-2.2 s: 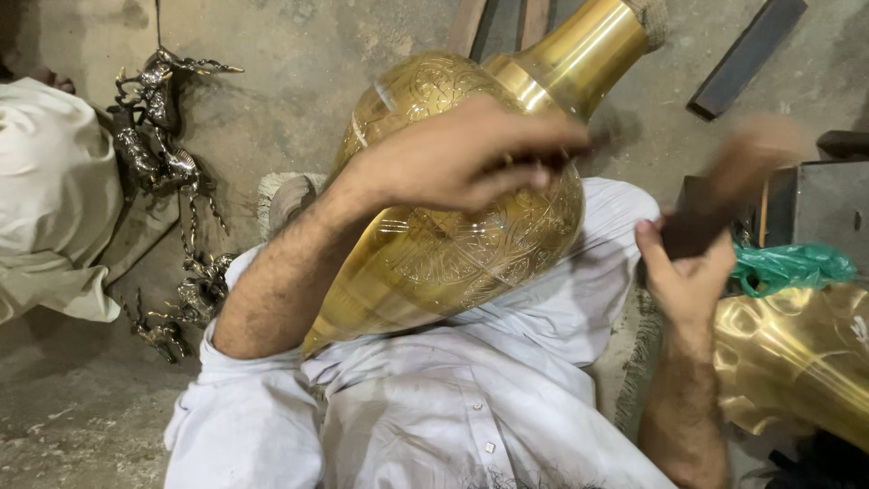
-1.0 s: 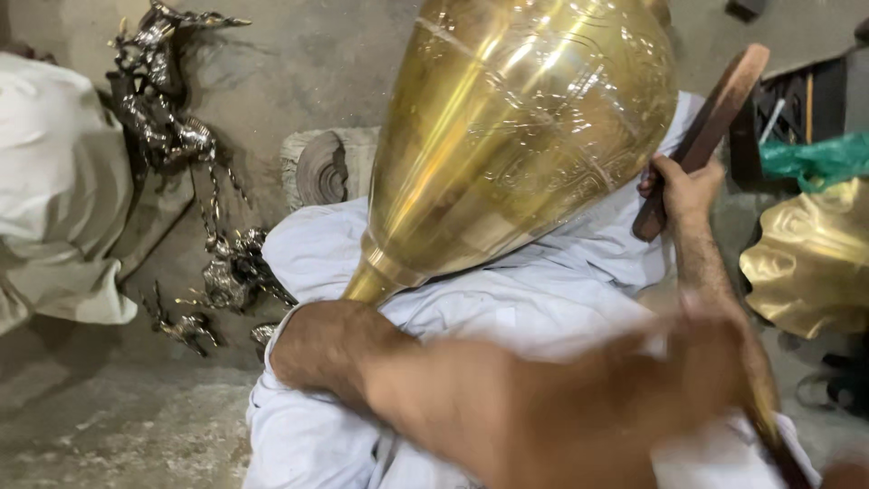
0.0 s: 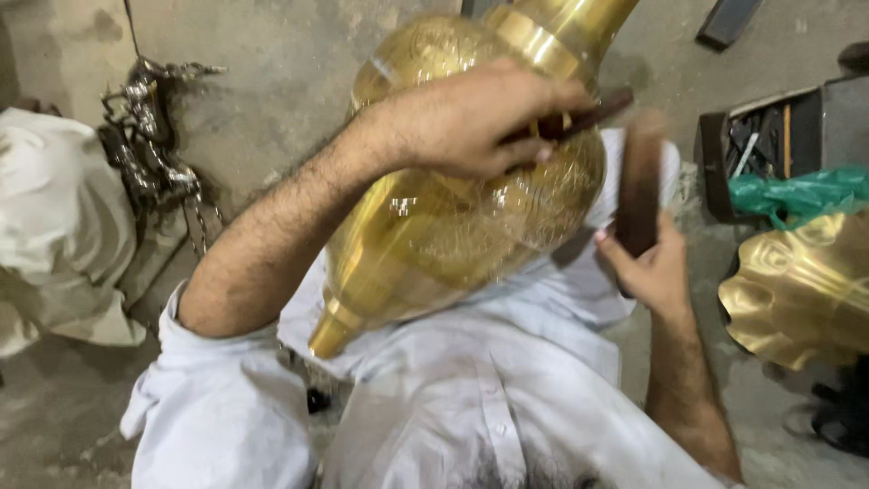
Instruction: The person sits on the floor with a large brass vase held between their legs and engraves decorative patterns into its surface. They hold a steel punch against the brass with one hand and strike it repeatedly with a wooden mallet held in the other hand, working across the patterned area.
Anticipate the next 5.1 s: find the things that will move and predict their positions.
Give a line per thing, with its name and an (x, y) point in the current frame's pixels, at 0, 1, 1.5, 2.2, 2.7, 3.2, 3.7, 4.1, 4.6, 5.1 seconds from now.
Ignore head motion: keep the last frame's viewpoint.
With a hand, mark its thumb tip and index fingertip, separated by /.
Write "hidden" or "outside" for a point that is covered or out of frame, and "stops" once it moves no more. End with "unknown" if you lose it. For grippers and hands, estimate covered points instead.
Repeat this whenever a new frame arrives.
dark steel punch: (577, 122) (583, 169) (576, 164) (565, 136) (555, 133) (557, 126) (564, 138) (575, 146) (573, 174) (566, 183)
flat wooden mallet: (638, 197) (771, 166) (779, 161) (780, 76) (706, 76) (653, 122) (664, 116) (778, 114) (675, 189) (667, 190)
left hand: (548, 158)/(580, 116) (553, 192)/(598, 166) (548, 190)/(597, 160) (539, 166)/(578, 121) (532, 166)/(563, 118) (538, 162)/(565, 110) (544, 167)/(576, 120) (546, 176)/(589, 135) (545, 196)/(589, 170) (536, 206)/(572, 183)
right hand: (594, 230)/(617, 208) (662, 191)/(679, 191) (652, 195)/(678, 181) (659, 141)/(674, 142) (650, 150)/(671, 127) (628, 171)/(647, 133) (650, 147)/(666, 126) (657, 144)/(678, 136) (631, 179)/(658, 175) (643, 193)/(676, 184)

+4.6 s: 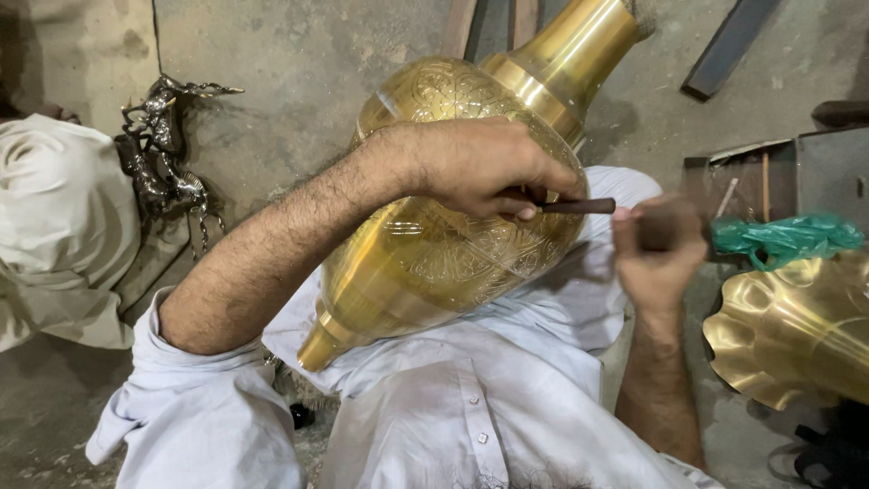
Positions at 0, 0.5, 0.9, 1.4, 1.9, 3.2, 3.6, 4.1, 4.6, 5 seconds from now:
dark steel punch: (559, 206) (553, 214) (549, 204) (535, 162) (416, 104) (570, 206) (567, 197) (567, 173) (560, 146) (548, 134)
flat wooden mallet: (659, 225) (650, 226) (646, 230) (671, 151) (660, 250) (760, 267) (749, 242) (764, 198) (761, 146) (769, 87)
left hand: (533, 225)/(575, 204) (524, 234)/(559, 214) (523, 219)/(566, 195) (515, 194)/(544, 145) (425, 138)/(430, 93) (529, 214)/(592, 217) (530, 204)/(586, 205) (528, 192)/(586, 170) (531, 175)/(574, 136) (522, 168)/(566, 114)
right hand: (618, 214)/(643, 211) (628, 227)/(659, 221) (618, 227)/(642, 216) (621, 199)/(649, 180) (589, 239)/(609, 224) (644, 258)/(680, 248) (642, 247)/(667, 237) (651, 216)/(676, 206) (666, 176)/(687, 172) (666, 157)/(691, 148)

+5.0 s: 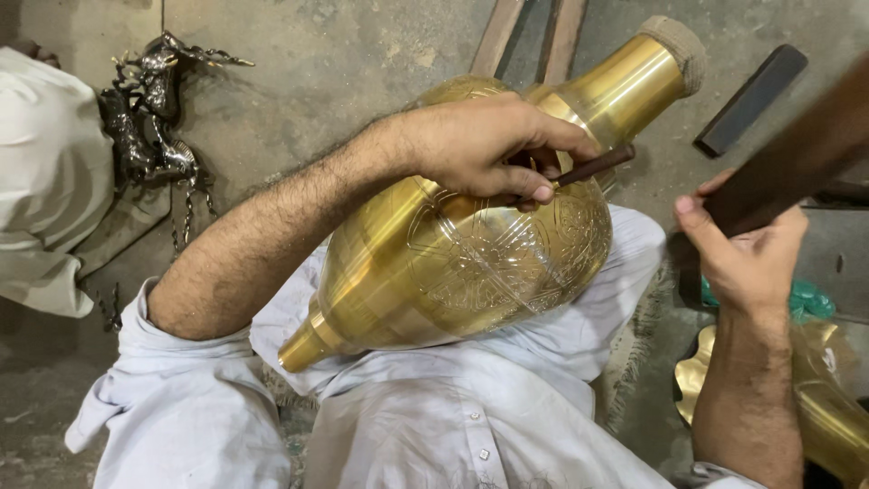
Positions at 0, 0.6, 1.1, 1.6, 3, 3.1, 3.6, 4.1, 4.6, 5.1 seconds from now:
dark steel punch: (580, 173) (559, 150) (533, 133) (517, 132) (505, 139) (511, 142) (523, 144) (556, 161) (570, 193) (569, 205)
flat wooden mallet: (787, 160) (685, 126) (714, 59) outside (587, 18) (575, 14) (685, 27) (717, 75) (682, 181) (796, 242)
left hand: (549, 202)/(601, 156) (540, 181)/(572, 128) (525, 169)/(539, 120) (515, 165)/(520, 112) (511, 172)/(506, 126) (512, 177)/(512, 133) (518, 178)/(525, 130) (537, 193)/(562, 143) (546, 217)/(586, 181) (543, 226)/(592, 192)
right hand: (679, 209)/(703, 204) (686, 185)/(709, 156) (686, 126)/(707, 100) (669, 78)/(689, 29) (650, 83)/(632, 14) (653, 76)/(642, 13) (649, 99)/(666, 48) (657, 157)/(686, 145) (661, 216)/(691, 201) (675, 241)/(695, 237)

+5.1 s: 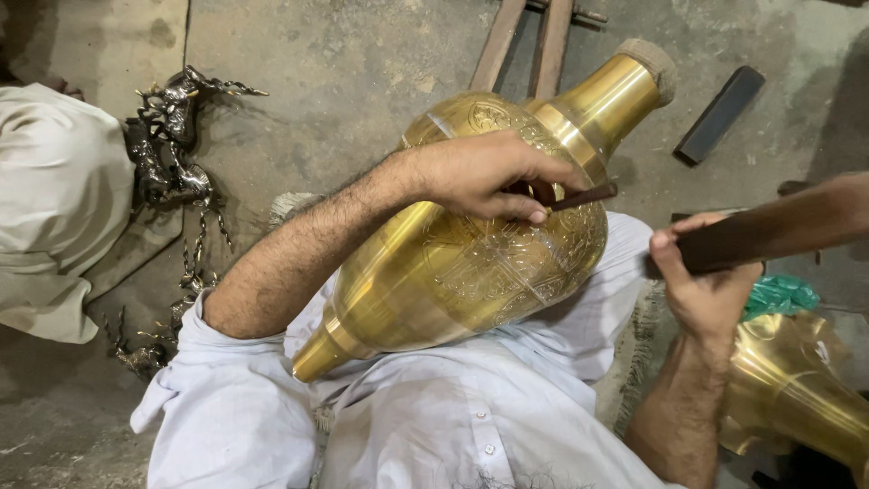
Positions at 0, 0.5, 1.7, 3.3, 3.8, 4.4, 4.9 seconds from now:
dark steel punch: (568, 202) (566, 198) (559, 208) (445, 161) (456, 147) (479, 136) (496, 130)
flat wooden mallet: (774, 228) (770, 232) (765, 217) hidden hidden (493, 31) outside
left hand: (546, 223)/(587, 190) (545, 220)/(582, 187) (539, 227)/(579, 199) (467, 172)/(445, 154) (475, 166)/(461, 141) (492, 159)/(486, 132) (504, 159)/(505, 127)

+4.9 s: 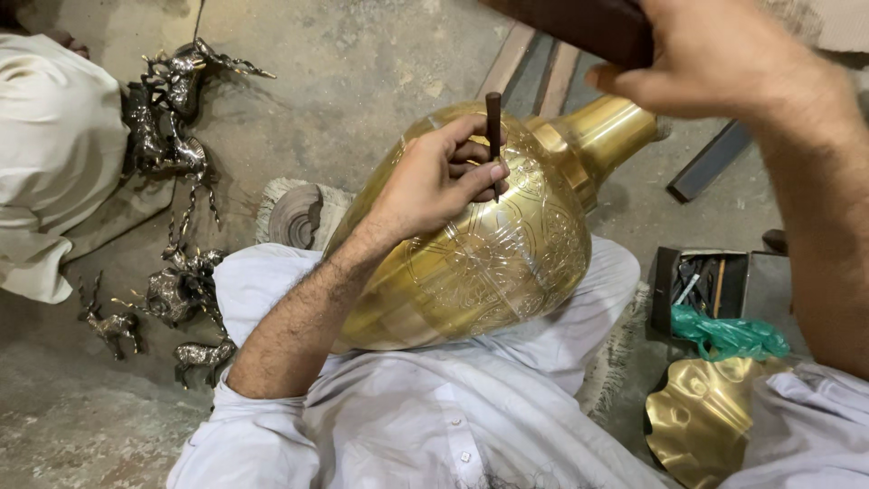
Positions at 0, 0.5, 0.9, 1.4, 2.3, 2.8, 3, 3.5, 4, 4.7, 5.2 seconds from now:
dark steel punch: (494, 143) (511, 142) (525, 147) (545, 160) (561, 192) (556, 207) (554, 209) (551, 195) (544, 178) (516, 156) (497, 162)
flat wooden mallet: (577, 22) (590, 50) (682, 58) (663, 129) (648, 204) (651, 219) (644, 221) (663, 190) (676, 147) (668, 83) (679, 49)
left hand: (499, 172)/(504, 140) (510, 171)/(519, 136) (518, 178)/(535, 133) (528, 189)/(553, 149) (534, 214)/(580, 181) (531, 223)/(578, 198) (530, 224)/(577, 204) (531, 216)/(573, 184) (525, 205)/(556, 162) (510, 190)/(520, 145) (500, 193)/(495, 148)
right hand: (616, 86)/(617, 43) (632, 112)/(639, 54) (647, 141)/(664, 101) (642, 183)/(665, 163) (633, 233)/(656, 230) (636, 242)/(661, 231) (634, 237)/(658, 231) (642, 225)/(664, 213) (657, 206)/(683, 187) (689, 157)/(702, 114) (685, 119)/(689, 70)

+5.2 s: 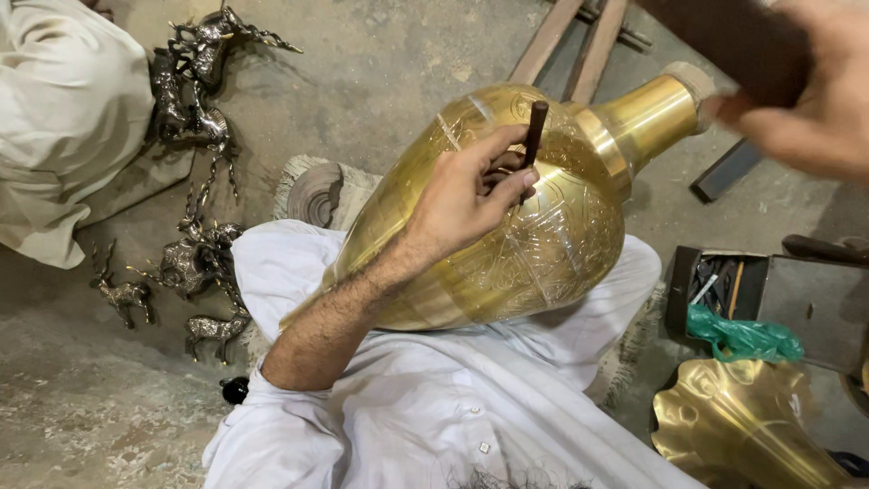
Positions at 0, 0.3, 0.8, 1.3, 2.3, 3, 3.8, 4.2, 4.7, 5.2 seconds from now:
dark steel punch: (532, 147) (535, 153) (531, 156) (531, 163) (485, 128) (596, 205) (596, 207) (593, 168) (564, 137) (517, 131)
flat wooden mallet: (726, 41) (655, 89) (650, 51) (651, 62) (721, 208) (632, 265) (762, 276) (701, 199) (699, 89) (625, 24)
left hand: (533, 178)/(530, 132) (530, 183)/(532, 141) (526, 187)/(530, 149) (523, 193)/(530, 162) (493, 155)/(501, 119) (567, 213)/(621, 209) (567, 211)/(615, 213) (559, 189)/(609, 156) (549, 164)/(572, 123) (523, 160)/(520, 128)
right hand: (726, 114)/(735, 63) (725, 119)/(739, 81) (696, 126)/(704, 72) (661, 125)/(660, 61) (649, 251)/(677, 225) (617, 302)/(648, 282) (665, 277)/(690, 275) (682, 241)/(708, 214) (696, 171)/(720, 128) (667, 83)/(668, 39)

